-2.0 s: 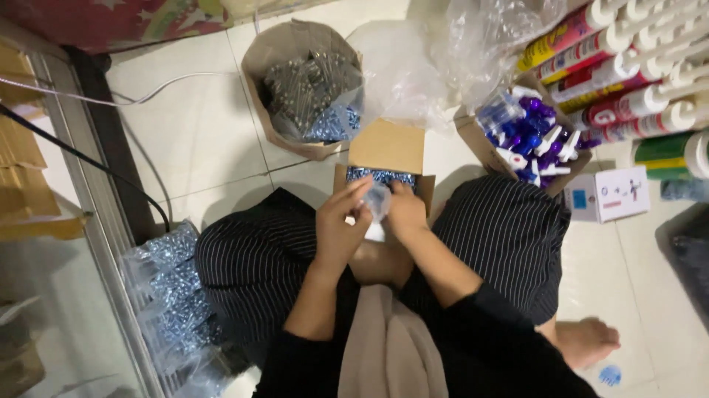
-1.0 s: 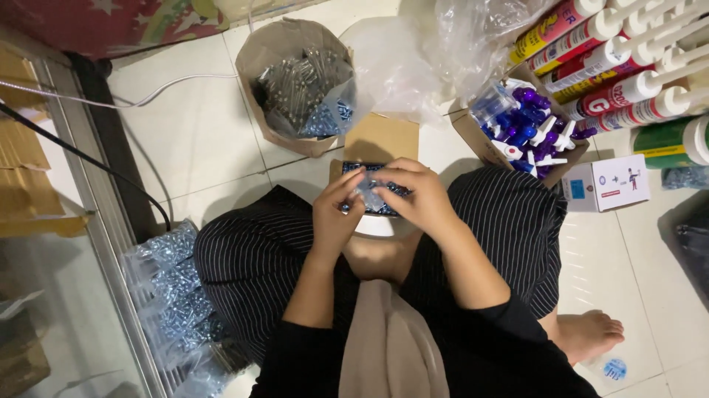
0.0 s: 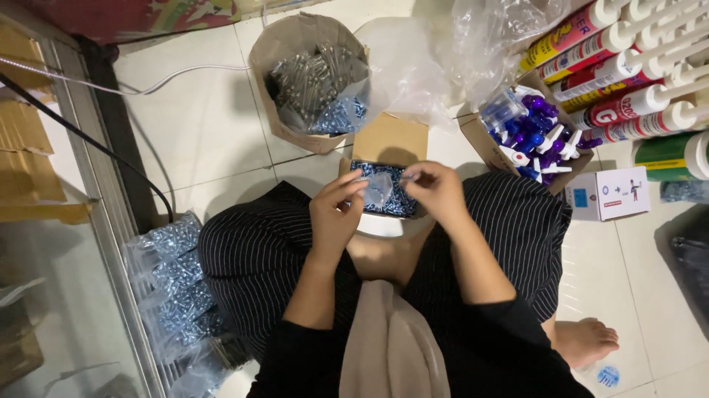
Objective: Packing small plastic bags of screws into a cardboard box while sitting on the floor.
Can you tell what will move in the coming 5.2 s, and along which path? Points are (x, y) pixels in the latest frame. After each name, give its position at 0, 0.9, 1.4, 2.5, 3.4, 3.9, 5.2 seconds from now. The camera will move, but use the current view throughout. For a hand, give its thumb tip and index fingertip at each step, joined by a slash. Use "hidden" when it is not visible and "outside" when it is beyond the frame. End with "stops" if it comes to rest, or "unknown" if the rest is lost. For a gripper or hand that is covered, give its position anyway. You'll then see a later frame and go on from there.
small clear plastic bag: (377, 188) (378, 190) (379, 184) (379, 194) (391, 194) (384, 193) (384, 194)
left hand: (358, 194)/(368, 182) (369, 192)/(370, 172) (367, 183)/(368, 165) (367, 194)/(369, 175) (374, 196)/(382, 187) (371, 193)/(374, 178) (374, 193)/(375, 176)
right hand: (405, 187)/(401, 175) (405, 163)/(401, 157) (396, 200)/(396, 197) (392, 205)/(388, 208) (407, 192)/(412, 187) (408, 179)/(398, 168) (396, 190)/(386, 189)

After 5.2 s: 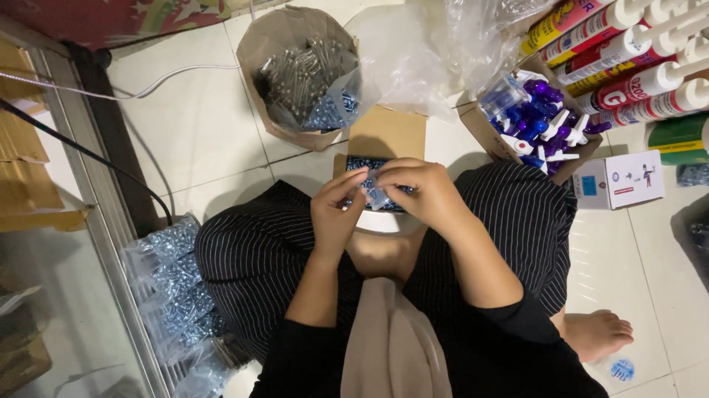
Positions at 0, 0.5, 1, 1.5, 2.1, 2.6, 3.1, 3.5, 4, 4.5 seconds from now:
small clear plastic bag: (374, 190) (377, 186) (376, 185) (382, 185) (389, 193) (389, 202) (388, 199) stops
left hand: (365, 189)/(365, 171) (363, 188)/(363, 171) (362, 187)/(362, 171) (366, 188)/(365, 172) (376, 196)/(378, 180) (375, 205)/(376, 190) (374, 198)/(371, 181) (370, 193)/(371, 178) stops
right hand: (385, 185)/(374, 185) (395, 184)/(389, 170) (383, 187)/(386, 189) (405, 170)/(401, 159) (391, 191)/(392, 188) (393, 195)/(397, 191) (406, 199)/(399, 193) (409, 177)/(406, 172) (395, 189)/(398, 185) (405, 178)/(404, 166)

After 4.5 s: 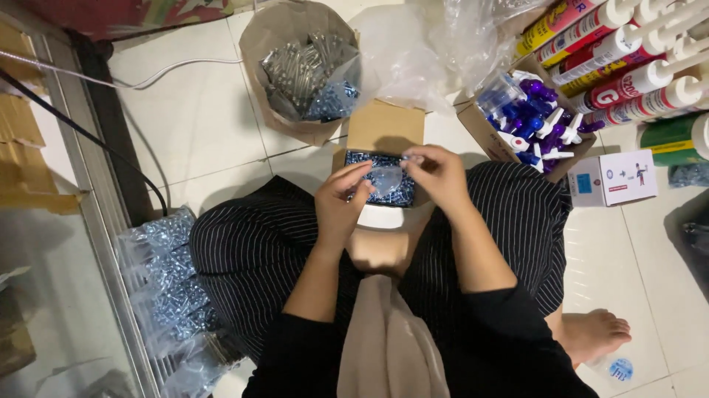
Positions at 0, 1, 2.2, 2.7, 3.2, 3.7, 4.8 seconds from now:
right hand: (405, 166)/(404, 154) (405, 175)/(401, 164) (411, 146)/(409, 141) (386, 196)/(391, 181) (407, 172)/(401, 160) (384, 177)/(377, 163) (389, 197)/(397, 181)

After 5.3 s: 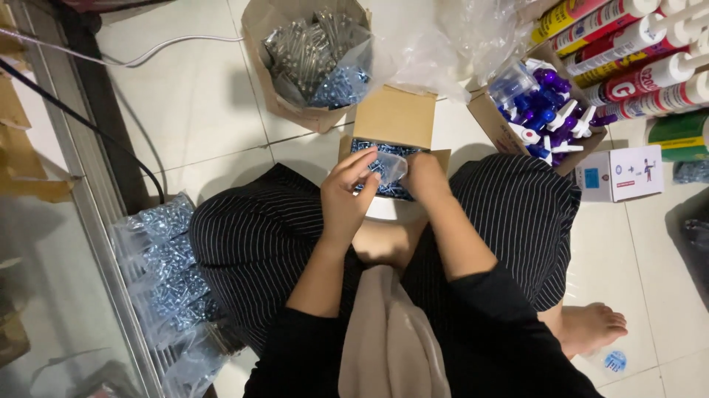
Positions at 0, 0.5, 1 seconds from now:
right hand: (408, 179)/(406, 169) (416, 170)/(397, 159) (455, 161)/(459, 133)

